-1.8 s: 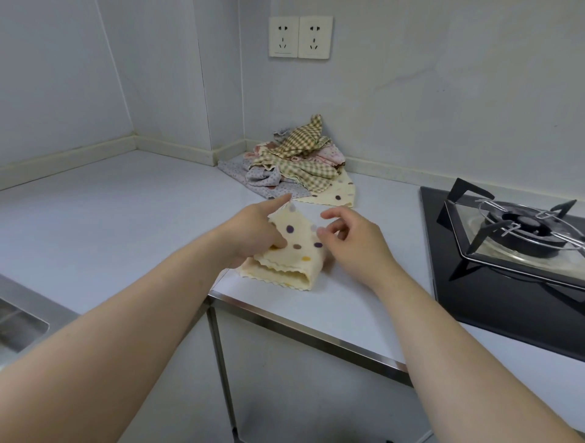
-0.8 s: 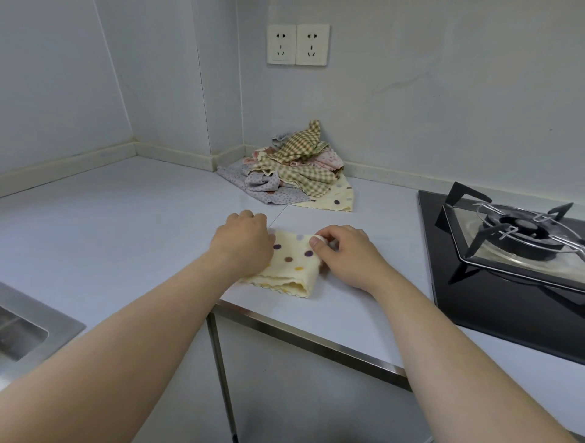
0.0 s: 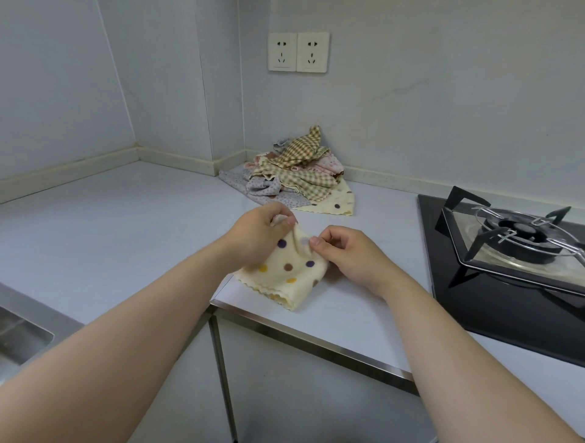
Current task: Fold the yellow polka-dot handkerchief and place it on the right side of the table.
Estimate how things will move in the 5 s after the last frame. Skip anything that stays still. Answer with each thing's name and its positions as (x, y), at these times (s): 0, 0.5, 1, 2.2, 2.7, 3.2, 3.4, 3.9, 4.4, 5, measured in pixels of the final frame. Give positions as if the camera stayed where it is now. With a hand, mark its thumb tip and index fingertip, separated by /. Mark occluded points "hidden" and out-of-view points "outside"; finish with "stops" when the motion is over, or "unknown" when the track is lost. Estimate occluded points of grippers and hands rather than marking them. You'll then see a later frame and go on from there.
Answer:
yellow polka-dot handkerchief: (284, 265) (280, 245) (294, 237) (313, 240) (324, 252) (519, 252) outside outside hidden hidden
left hand: (292, 213)/(296, 221) (281, 204)/(284, 206) (286, 193)/(280, 182) (292, 197)/(289, 208) (292, 208)/(296, 233) (459, 164)/(457, 214) outside outside unknown
right hand: (309, 238)/(318, 254) (325, 219)/(313, 228) (324, 217)/(327, 219) (348, 202)/(331, 224) (359, 213)/(346, 226) outside/(577, 211) outside outside unknown

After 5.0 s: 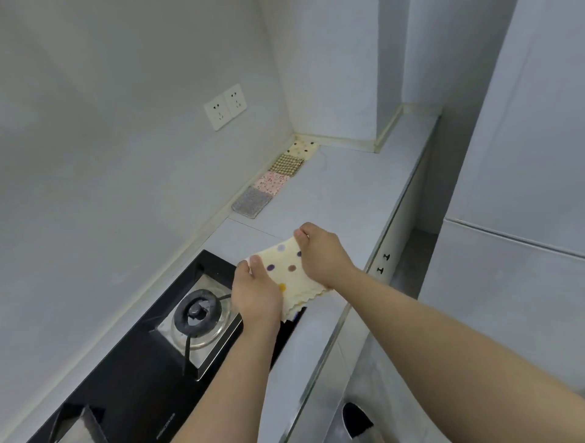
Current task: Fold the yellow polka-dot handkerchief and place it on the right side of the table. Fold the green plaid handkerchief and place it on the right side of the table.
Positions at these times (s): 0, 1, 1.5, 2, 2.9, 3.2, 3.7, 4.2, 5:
yellow polka-dot handkerchief: (290, 273) (283, 207) (275, 209) (273, 210) (278, 209) (278, 209) hidden hidden hidden
left hand: (250, 255)/(264, 270) (276, 212)/(269, 205) (276, 214)/(269, 210) (276, 217)/(265, 212) (267, 244)/(265, 238) (241, 359)/(240, 346) outside outside outside
right hand: (302, 228)/(301, 243) (293, 195)/(286, 195) (285, 207)/(279, 204) (279, 202)/(276, 205) (275, 214)/(283, 222) (241, 304)/(251, 313) outside outside outside

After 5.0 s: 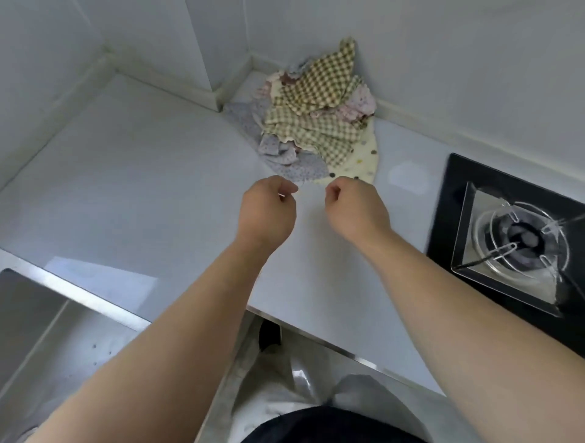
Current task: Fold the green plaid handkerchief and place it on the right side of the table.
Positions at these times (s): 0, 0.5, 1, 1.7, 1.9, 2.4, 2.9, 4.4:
green plaid handkerchief: (313, 133) (313, 133) (313, 133) (313, 134) (318, 146) (369, 260) (411, 373) outside
left hand: (278, 195)/(293, 186) (269, 177)/(281, 169) (294, 168)/(307, 160) (320, 185)/(322, 170) (330, 188)/(320, 162) (369, 269)/(364, 264) outside/(445, 416) outside
right hand: (334, 191)/(328, 196) (324, 155)/(322, 155) (354, 154)/(355, 145) (356, 156)/(347, 147) (362, 176)/(341, 160) (405, 279)/(395, 274) (496, 402)/(481, 395) outside

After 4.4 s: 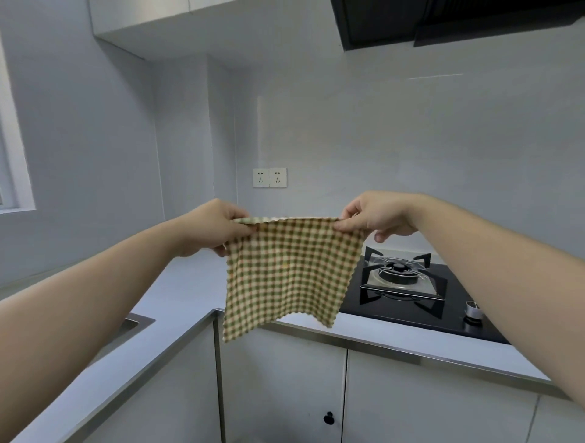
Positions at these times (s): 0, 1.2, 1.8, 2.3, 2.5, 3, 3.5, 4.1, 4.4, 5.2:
green plaid handkerchief: (291, 271) (289, 284) (287, 297) (287, 296) (287, 292) (291, 288) (284, 298) (280, 295) (281, 297) (286, 301)
left hand: (256, 229)/(254, 238) (252, 287)/(254, 291) (256, 289)/(257, 288) (258, 288)/(255, 284) (258, 283)/(253, 272) (252, 276)/(253, 274) (237, 283)/(238, 281) (242, 308)/(248, 308) (270, 286)/(275, 282) (266, 296)/(256, 286)
right hand: (334, 228)/(344, 233) (332, 278)/(328, 282) (323, 288)/(321, 290) (320, 288)/(318, 283) (317, 285)/(315, 277) (324, 274)/(326, 275) (326, 283)/(327, 283) (317, 306)/(316, 310) (293, 285)/(291, 284) (306, 293)/(318, 287)

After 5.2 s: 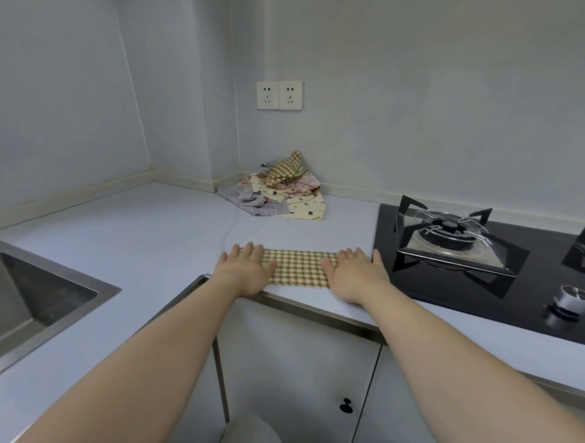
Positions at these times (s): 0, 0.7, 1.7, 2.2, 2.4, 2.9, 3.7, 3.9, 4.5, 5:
green plaid handkerchief: (299, 268) (284, 263) (316, 249) (312, 266) (296, 270) (292, 268) (285, 270) (285, 269) (291, 263) (287, 248)
left hand: (273, 258)/(260, 242) (329, 265)/(304, 244) (316, 251)/(320, 247) (333, 231)/(323, 241) (315, 243)/(304, 243) (281, 253)/(274, 245) (269, 258)/(270, 248) (267, 246)/(272, 248) (286, 229)/(286, 223) (290, 192)/(280, 207)
right hand: (326, 258)/(340, 248) (339, 255)/(344, 258) (350, 248)/(345, 240) (329, 258)/(329, 244) (322, 263)/(327, 245) (317, 264)/(326, 248) (314, 269)/(323, 250) (314, 268)/(323, 250) (323, 256)/(329, 240) (316, 251)/(317, 249)

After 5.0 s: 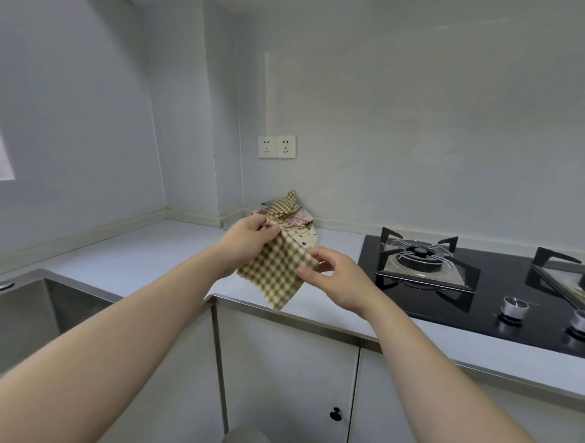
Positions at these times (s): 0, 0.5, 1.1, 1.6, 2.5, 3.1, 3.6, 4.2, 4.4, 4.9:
green plaid handkerchief: (277, 266) (267, 274) (262, 289) (253, 292) (262, 251) (298, 282) (373, 246) outside outside outside
left hand: (279, 225)/(273, 236) (255, 231)/(267, 228) (242, 243)/(256, 239) (245, 253)/(240, 244) (248, 206)/(250, 213) (269, 244)/(270, 258) (357, 216)/(360, 226) outside outside outside
right hand: (298, 267)/(299, 265) (296, 228)/(292, 245) (277, 258)/(305, 265) (277, 270)/(299, 272) (295, 225)/(292, 226) (329, 249)/(323, 261) (402, 225)/(394, 234) outside outside outside

